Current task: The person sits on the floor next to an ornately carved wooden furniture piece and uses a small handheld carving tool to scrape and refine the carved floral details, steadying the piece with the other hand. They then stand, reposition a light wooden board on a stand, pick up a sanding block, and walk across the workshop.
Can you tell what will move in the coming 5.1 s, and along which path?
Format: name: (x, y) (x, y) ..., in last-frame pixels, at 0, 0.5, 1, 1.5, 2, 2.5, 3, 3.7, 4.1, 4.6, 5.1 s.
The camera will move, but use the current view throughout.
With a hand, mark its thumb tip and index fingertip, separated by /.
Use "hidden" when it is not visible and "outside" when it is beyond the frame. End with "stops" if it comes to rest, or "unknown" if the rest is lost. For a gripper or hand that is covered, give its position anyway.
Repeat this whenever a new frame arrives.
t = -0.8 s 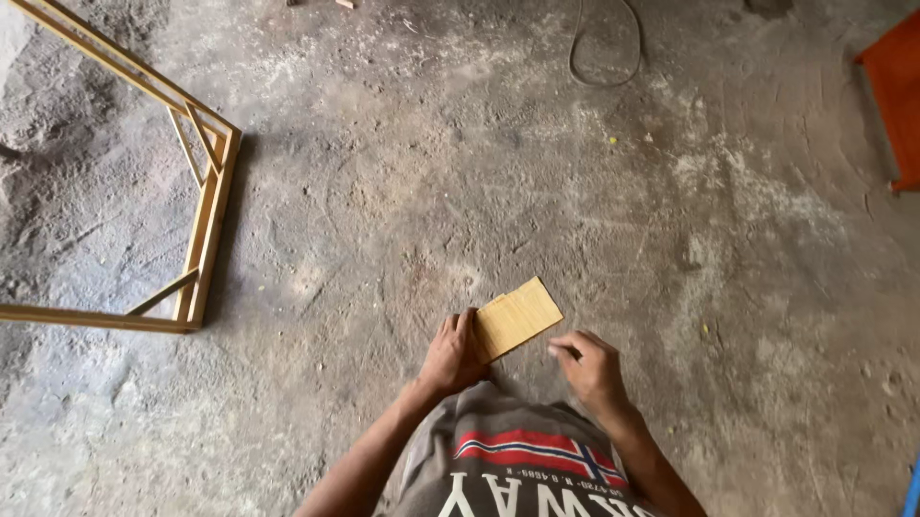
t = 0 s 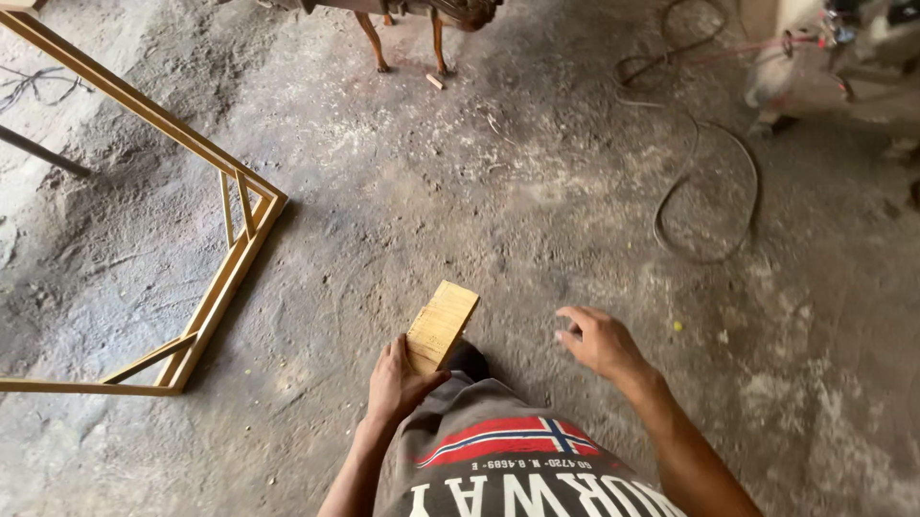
small light wooden block: (440, 326) (481, 131) (433, 53) outside outside outside (415, 1) outside outside outside outside
left hand: (446, 375)/(404, 334) (485, 162)/(451, 144) (454, 76)/(412, 75) (421, 20)/outside (414, 11)/outside (404, 27)/(380, 16) (424, 23)/outside outside outside outside outside
right hand: (560, 337)/(562, 317) (584, 188)/(588, 179) (539, 87)/(539, 87) (460, 108)/(462, 106) (430, 101)/(436, 101) (417, 90)/(419, 90) (484, 54)/(483, 52) outside outside outside outside

